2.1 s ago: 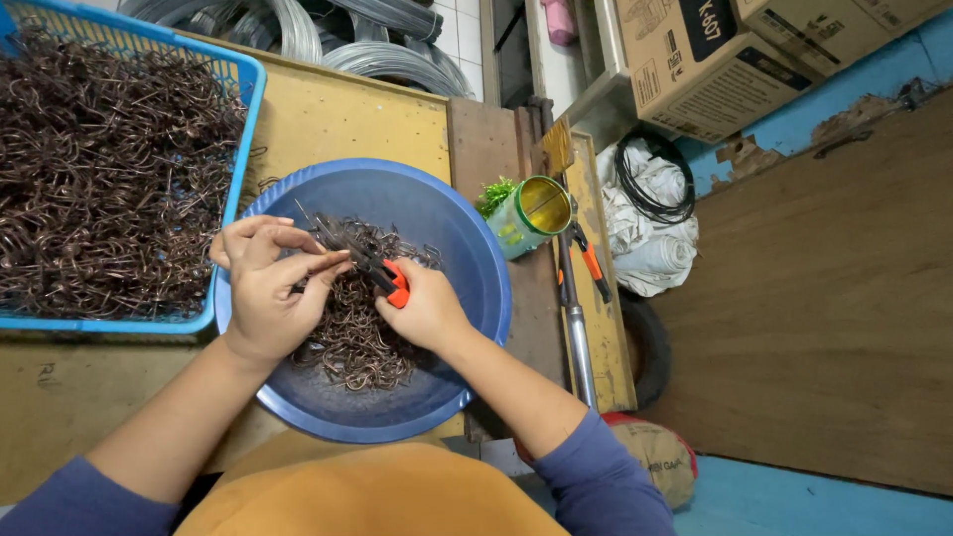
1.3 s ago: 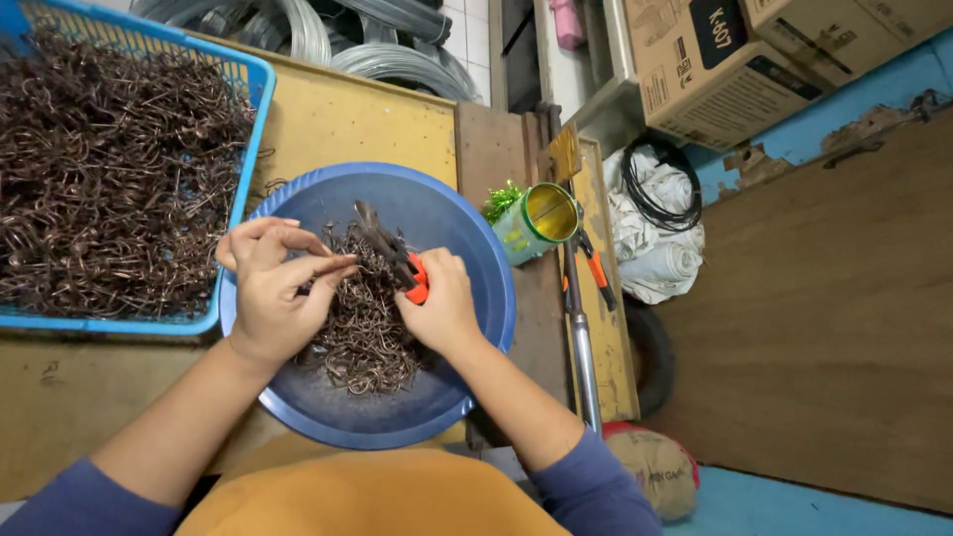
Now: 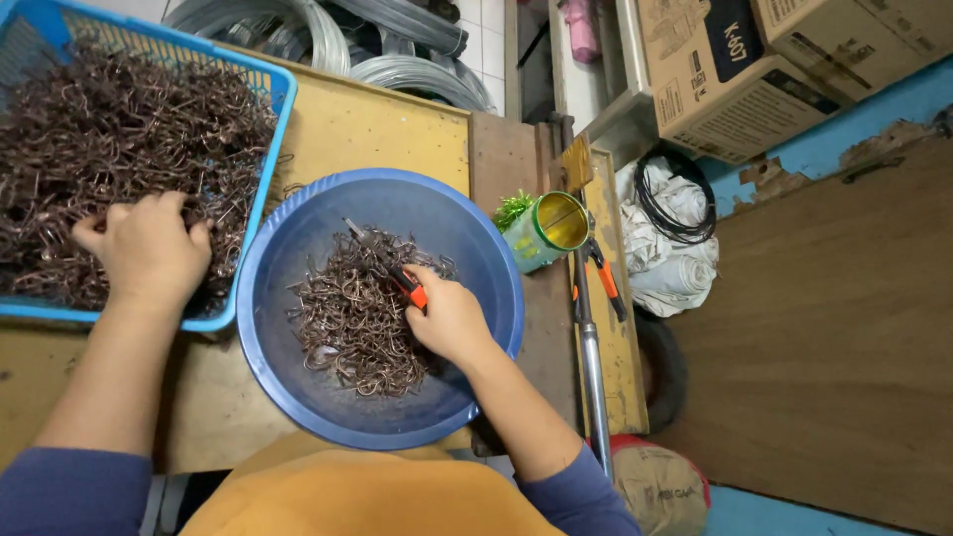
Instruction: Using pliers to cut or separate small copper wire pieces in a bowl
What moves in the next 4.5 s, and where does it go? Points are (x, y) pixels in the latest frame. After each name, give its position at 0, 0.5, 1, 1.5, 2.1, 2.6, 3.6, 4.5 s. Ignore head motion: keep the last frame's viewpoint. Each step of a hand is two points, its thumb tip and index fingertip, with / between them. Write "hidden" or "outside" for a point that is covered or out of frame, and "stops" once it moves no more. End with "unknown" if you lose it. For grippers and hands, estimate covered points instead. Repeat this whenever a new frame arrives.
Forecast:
orange-handled cutting pliers: (399, 277) (398, 277) (400, 276) (422, 258) (423, 252) (426, 258) (446, 264) (426, 273)
small bunch of bent copper wire: hidden (141, 197) (284, 217) (346, 229) (356, 251) (357, 270) (351, 254) (367, 270)
left hand: (202, 226)/(188, 212) (158, 187)/(145, 184) (275, 217)/(269, 205) (344, 239)/(307, 214) (364, 261)/(364, 252) (363, 281)/(355, 273) (354, 266)/(350, 263) (363, 276)/(361, 275)
right hand: (417, 308)/(407, 268) (416, 309)/(405, 269) (418, 307)/(410, 267) (431, 291)/(435, 256) (421, 280)/(434, 255) (416, 286)/(421, 275) (437, 299)/(442, 269) (426, 310)/(437, 261)

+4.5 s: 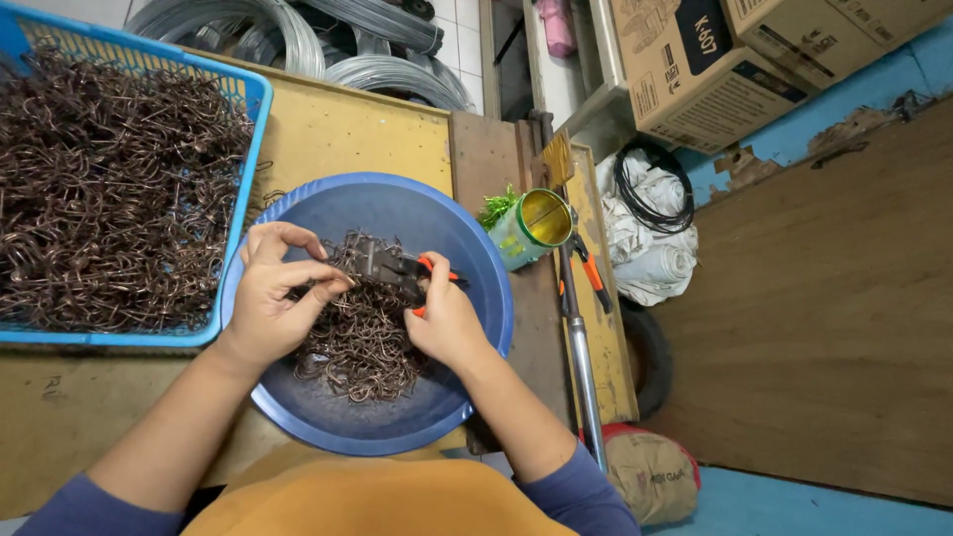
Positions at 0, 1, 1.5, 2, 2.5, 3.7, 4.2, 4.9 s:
right hand: (413, 314)/(422, 264) (395, 306)/(421, 265) (404, 313)/(415, 274) (398, 314)/(408, 274) stops

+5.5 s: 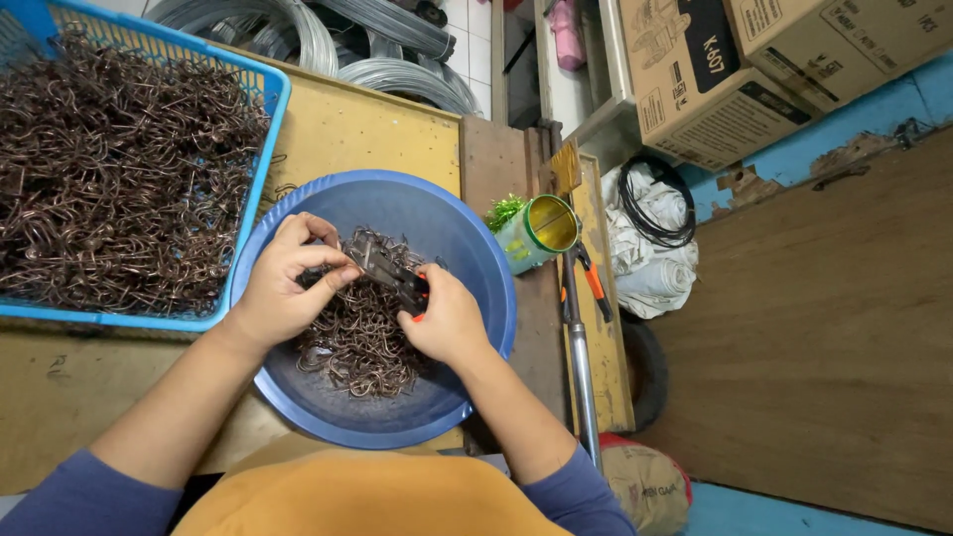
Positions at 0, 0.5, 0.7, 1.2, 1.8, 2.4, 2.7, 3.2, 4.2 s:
orange-handled cutting pliers: (407, 284) (406, 286) (407, 283) (416, 279) (412, 281) (411, 285) (410, 287) (388, 298) (410, 278)
small bunch of bent copper wire: (357, 266) (356, 266) (356, 265) (362, 271) (359, 270) (362, 273) (361, 273) (351, 266) (324, 242)
left hand: (357, 268)/(350, 270) (356, 267)/(349, 271) (355, 267)/(348, 269) (361, 276)/(358, 272) (359, 277)/(357, 276) (363, 278)/(359, 278) (362, 279)/(358, 279) (353, 275)/(348, 272) (327, 248)/(327, 243)
right hand: (402, 314)/(414, 277) (401, 314)/(414, 277) (403, 313)/(415, 274) (411, 305)/(425, 269) (407, 309)/(419, 273) (405, 313)/(416, 278) (406, 310)/(416, 279) (373, 325)/(414, 311) (399, 303)/(417, 317)

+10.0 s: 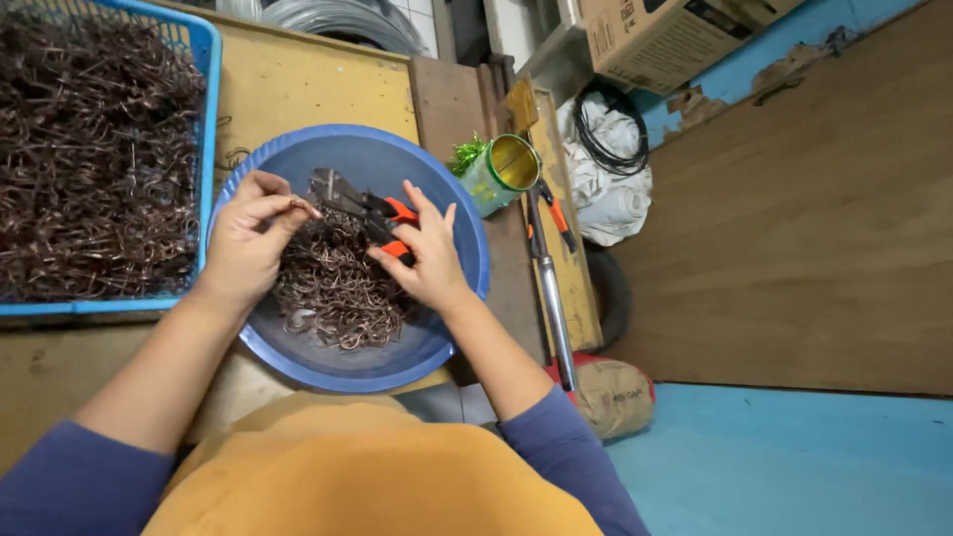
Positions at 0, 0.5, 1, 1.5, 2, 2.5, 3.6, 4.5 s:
orange-handled cutting pliers: (375, 217) (374, 216) (375, 219) (381, 228) (369, 238) (369, 235) (378, 225) (383, 225)
small bunch of bent copper wire: (305, 205) (308, 207) (311, 207) (325, 216) (312, 218) (312, 216) (318, 203) (327, 215)
left hand: (308, 211)/(315, 214) (313, 212)/(315, 212) (316, 215)/(318, 212) (330, 222)/(327, 217) (319, 222)/(307, 220) (322, 221)/(310, 221) (323, 209)/(315, 207) (326, 222)/(321, 217)
right hand: (371, 252)/(396, 240) (383, 248)/(395, 237) (384, 253)/(394, 235) (393, 257)/(388, 210) (381, 271)/(377, 236) (380, 266)/(380, 239) (388, 257)/(392, 232) (399, 253)/(403, 229)

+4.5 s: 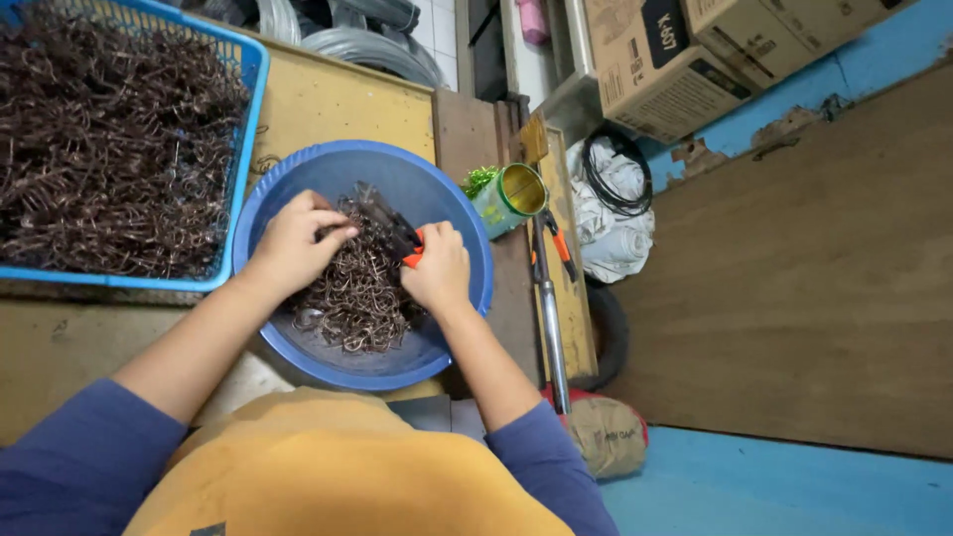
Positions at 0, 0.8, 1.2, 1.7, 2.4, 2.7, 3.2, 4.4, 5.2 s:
orange-handled cutting pliers: (402, 238) (405, 235) (392, 239) (379, 260) (377, 259) (377, 260) (381, 258) (397, 229) (393, 230)
small bunch of bent copper wire: hidden hidden hidden (189, 175) (317, 220) (334, 226) (346, 245) (335, 242) (349, 256)
left hand: (351, 231)/(347, 226) (214, 193)/(178, 155) (220, 221)/(216, 209) (188, 193)/(198, 169) (315, 223)/(321, 202) (336, 229)/(339, 213) (359, 263)/(356, 224) (348, 255)/(348, 242) (365, 271)/(365, 253)
right hand: (414, 265)/(420, 244) (419, 268)/(424, 207) (414, 269)/(412, 209) (413, 278)/(392, 226) (400, 284)/(386, 238) (400, 282)/(387, 243) (402, 280)/(389, 238) (413, 257)/(411, 219) (409, 259)/(404, 220)

